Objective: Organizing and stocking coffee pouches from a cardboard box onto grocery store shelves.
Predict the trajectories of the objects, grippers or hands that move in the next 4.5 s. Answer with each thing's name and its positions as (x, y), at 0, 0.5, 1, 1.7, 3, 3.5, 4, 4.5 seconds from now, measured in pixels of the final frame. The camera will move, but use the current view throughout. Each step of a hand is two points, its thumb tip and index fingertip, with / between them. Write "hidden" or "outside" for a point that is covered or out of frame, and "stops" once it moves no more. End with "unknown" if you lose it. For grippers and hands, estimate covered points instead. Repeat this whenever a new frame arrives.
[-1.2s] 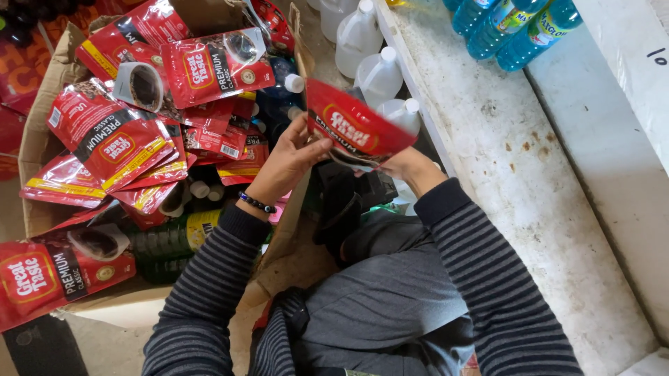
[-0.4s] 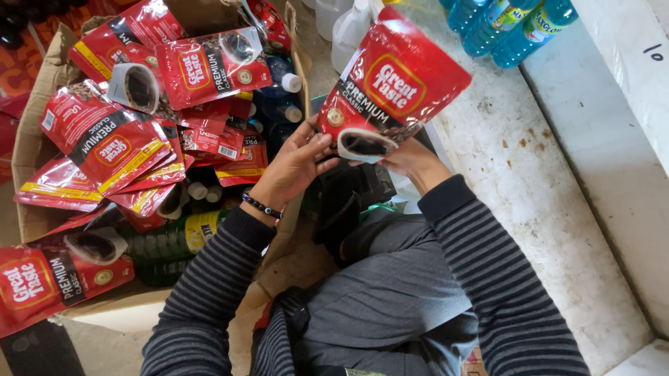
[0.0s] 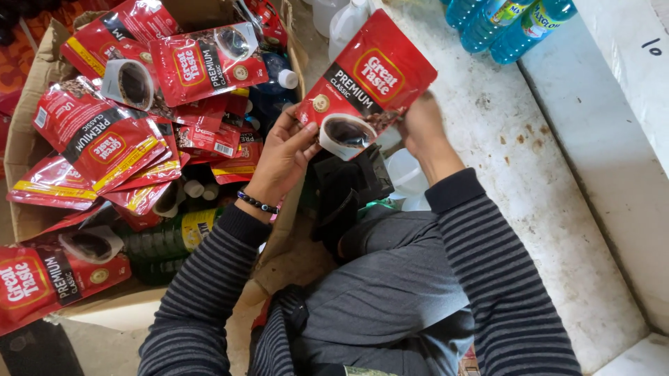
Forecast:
red Great Taste coffee pouch: (364, 86) (355, 81) (363, 79) (342, 79) (333, 90) (335, 90) (323, 91) (323, 90)
left hand: (312, 125)/(310, 105) (308, 124)/(302, 109) (316, 129)/(307, 110) (329, 131)/(323, 110) (315, 126)/(326, 124) (314, 124)/(323, 127) (304, 119)/(313, 108) (305, 118)/(313, 106)
right hand: (400, 85)/(388, 84) (401, 67)/(403, 64) (410, 64)/(407, 58) (377, 90)/(377, 82) (374, 101)/(373, 99) (378, 96)/(374, 94) (367, 103)/(368, 104) (368, 104)/(366, 102)

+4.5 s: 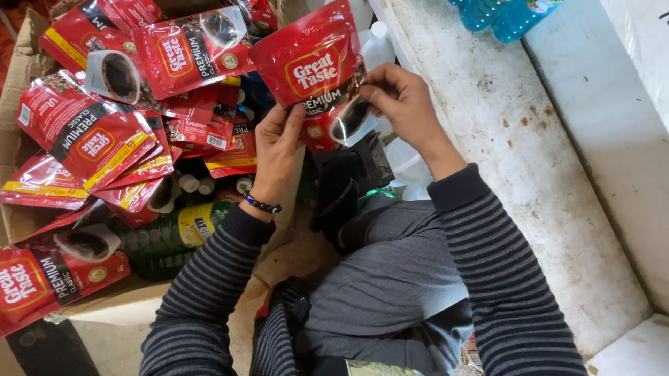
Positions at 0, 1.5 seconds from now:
left hand: (298, 109)/(306, 95) (326, 125)/(323, 114)
right hand: (364, 92)/(362, 90) (346, 128)/(341, 105)

